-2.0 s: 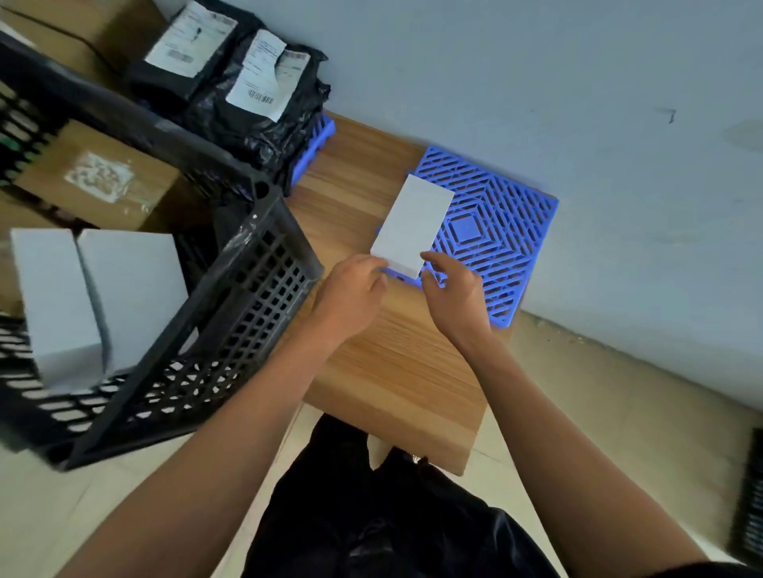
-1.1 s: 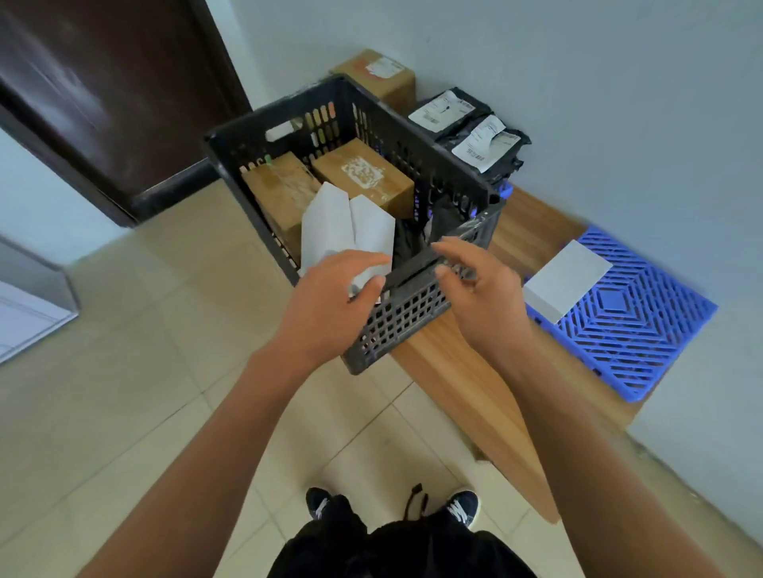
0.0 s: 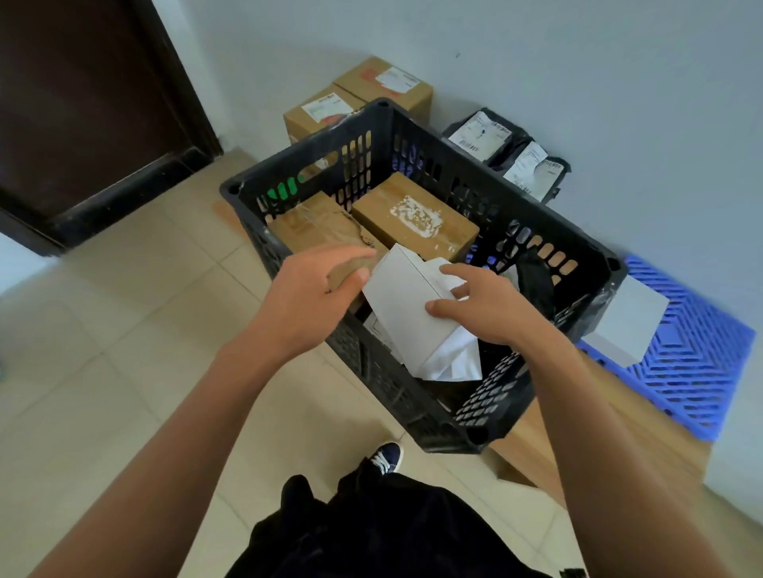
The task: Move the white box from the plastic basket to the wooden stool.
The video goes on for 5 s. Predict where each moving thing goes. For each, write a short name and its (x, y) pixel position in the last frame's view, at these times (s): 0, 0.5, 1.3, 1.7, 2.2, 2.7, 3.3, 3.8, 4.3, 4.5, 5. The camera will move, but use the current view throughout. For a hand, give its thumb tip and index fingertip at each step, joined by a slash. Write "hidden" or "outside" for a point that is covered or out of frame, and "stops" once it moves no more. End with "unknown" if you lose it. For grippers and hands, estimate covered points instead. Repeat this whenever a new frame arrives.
white box with hang tab: (409, 305) (455, 234) (460, 166) (441, 192) (426, 173) (420, 169) (477, 215) (721, 487) outside outside outside
left hand: (361, 267)/(373, 245) (399, 204)/(378, 150) (408, 165)/(424, 90) (393, 189)/(399, 147) (387, 153)/(403, 107) (383, 159)/(395, 107) (438, 192)/(465, 141) (692, 467)/(750, 398) outside outside outside
right hand: (424, 298)/(437, 264) (495, 239)/(505, 213) (500, 170)/(478, 174) (466, 181)/(468, 172) (427, 180)/(466, 150) (408, 179)/(455, 135) (475, 239)/(531, 203) (744, 559)/outside outside outside outside

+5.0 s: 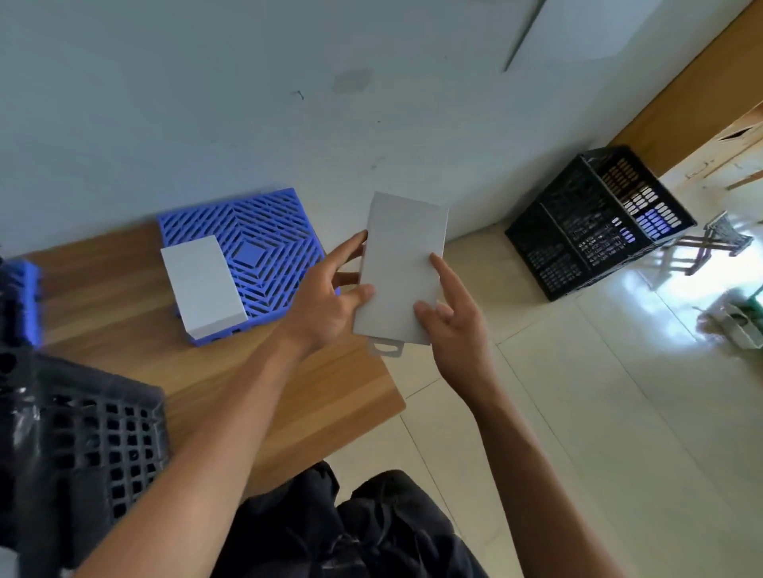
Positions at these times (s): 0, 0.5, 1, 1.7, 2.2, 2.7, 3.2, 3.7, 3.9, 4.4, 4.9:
white box with hang tab: (402, 269) (314, 248) (269, 259) (252, 263) (252, 263) (256, 271) stops
left hand: (373, 286)/(365, 232) (297, 267)/(276, 232) (236, 289)/(226, 268) (221, 304)/(217, 272) (227, 300)/(218, 277) (246, 305)/(243, 291) (268, 366)/(259, 351) outside/(130, 558) outside outside outside
right hand: (419, 305)/(435, 255) (342, 277)/(338, 235) (295, 278)/(286, 248) (282, 282)/(264, 256) (280, 284)/(267, 260) (293, 292)/(286, 282) (329, 321)/(312, 309) (256, 476)/(219, 447) outside outside outside

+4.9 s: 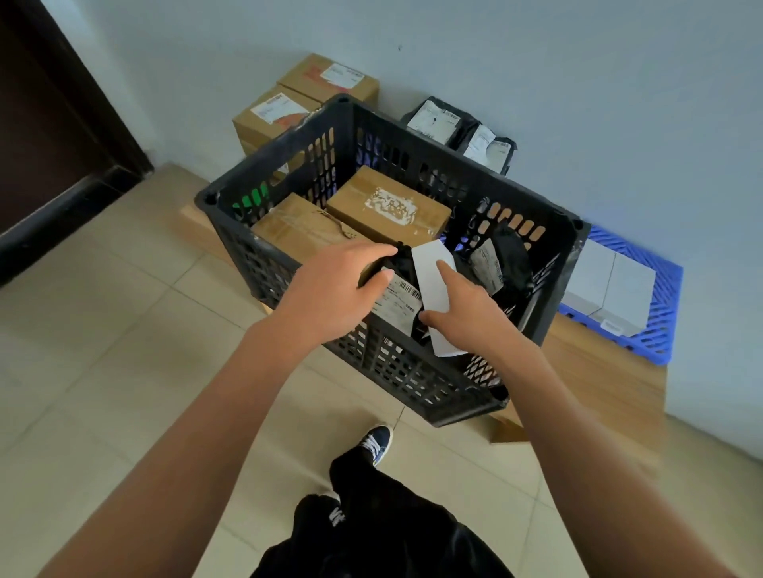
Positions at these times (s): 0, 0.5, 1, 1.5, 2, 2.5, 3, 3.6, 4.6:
plain white box: (439, 296) (437, 290) (453, 246) (421, 192) (405, 188) (422, 203) (417, 211) (447, 246) outside
left hand: (387, 268)/(392, 244) (410, 246)/(420, 225) (402, 215)/(414, 192) (375, 175)/(387, 135) (370, 179)/(374, 134) (364, 172)/(396, 171) (371, 199)/(395, 181) (386, 231)/(414, 195) outside
right hand: (422, 311)/(442, 256) (414, 305)/(445, 233) (450, 233)/(484, 191) (426, 184)/(458, 158) (376, 170)/(434, 146) (416, 172)/(451, 152) (445, 200)/(443, 186) (475, 232)/(501, 219) outside

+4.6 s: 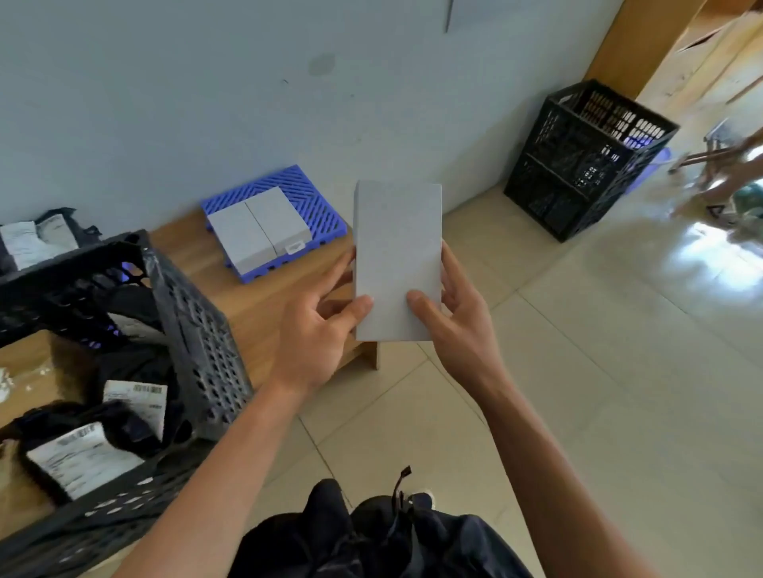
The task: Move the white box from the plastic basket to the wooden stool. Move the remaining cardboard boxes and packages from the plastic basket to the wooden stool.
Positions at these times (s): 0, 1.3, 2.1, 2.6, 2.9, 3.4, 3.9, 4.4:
plain white box: (398, 261) (359, 177) (315, 203) stops
left hand: (370, 296)/(357, 247) (341, 182)/(330, 171) (287, 224)/(271, 212) (289, 229)/(271, 216) (288, 229)/(274, 219) (299, 215)/(293, 209) (324, 218)/(317, 215) (345, 261)/(324, 254)
right hand: (414, 290)/(438, 237) (377, 182)/(379, 163) (339, 201)/(327, 188) (337, 206)/(327, 196) (332, 207)/(324, 192) (335, 199)/(328, 194) (363, 201)/(353, 197) (375, 244)/(357, 234)

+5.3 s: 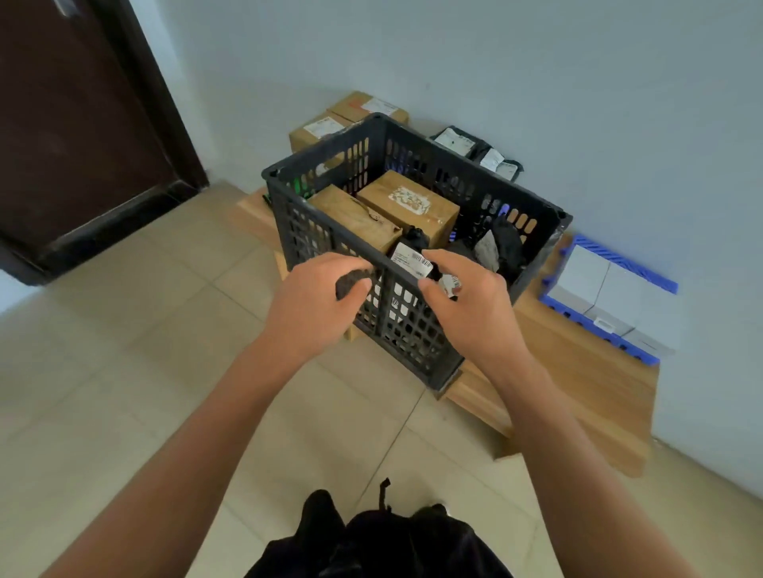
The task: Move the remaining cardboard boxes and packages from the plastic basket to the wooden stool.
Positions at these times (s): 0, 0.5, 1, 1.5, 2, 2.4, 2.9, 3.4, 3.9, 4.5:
torn brown MAKEUP cardboard box: (355, 218) (355, 218) (355, 218) (348, 222) (348, 222) (359, 201) (370, 155) (407, 141) (399, 166) (401, 138)
left hand: (365, 278)/(366, 262) (308, 209)/(314, 197) (360, 180)/(364, 171) (350, 196)/(343, 187) (348, 197)/(338, 186) (357, 168)/(348, 171) (361, 113)/(356, 99) (369, 120)/(360, 99) (358, 148)/(351, 134) (344, 117)/(343, 120)
right hand: (425, 277)/(426, 247) (385, 237)/(385, 218) (386, 222)/(390, 211) (376, 239)/(394, 220) (381, 233)/(399, 225) (400, 217)/(411, 213) (439, 170)/(441, 158) (457, 164)/(481, 144) (450, 163)/(461, 145) (461, 177)/(464, 159)

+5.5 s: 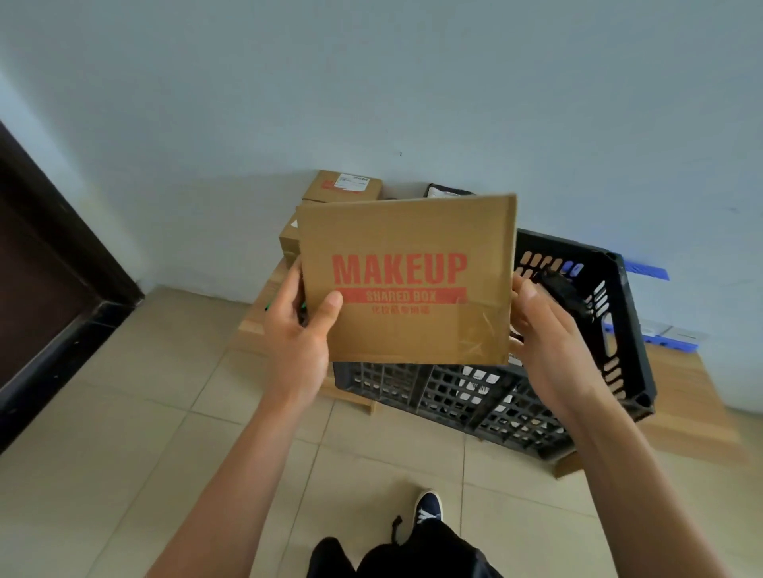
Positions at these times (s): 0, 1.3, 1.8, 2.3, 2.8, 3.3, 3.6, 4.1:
torn brown MAKEUP cardboard box: (408, 281) (371, 284) (438, 270) (482, 192) (420, 206) (240, 247) (132, 282) (111, 254)
left hand: (338, 295)/(328, 260) (279, 286)/(282, 271) (339, 253)/(343, 244) (458, 224)/(415, 202) (391, 273)/(351, 221) (210, 332)/(148, 281) (109, 368)/(41, 326) outside
right hand: (522, 281)/(487, 269) (466, 323)/(474, 266) (540, 242)/(510, 224) (549, 213)/(538, 215) (474, 255)/(486, 215) (316, 301)/(333, 250) (206, 311)/(234, 269) (175, 264)/(197, 243)

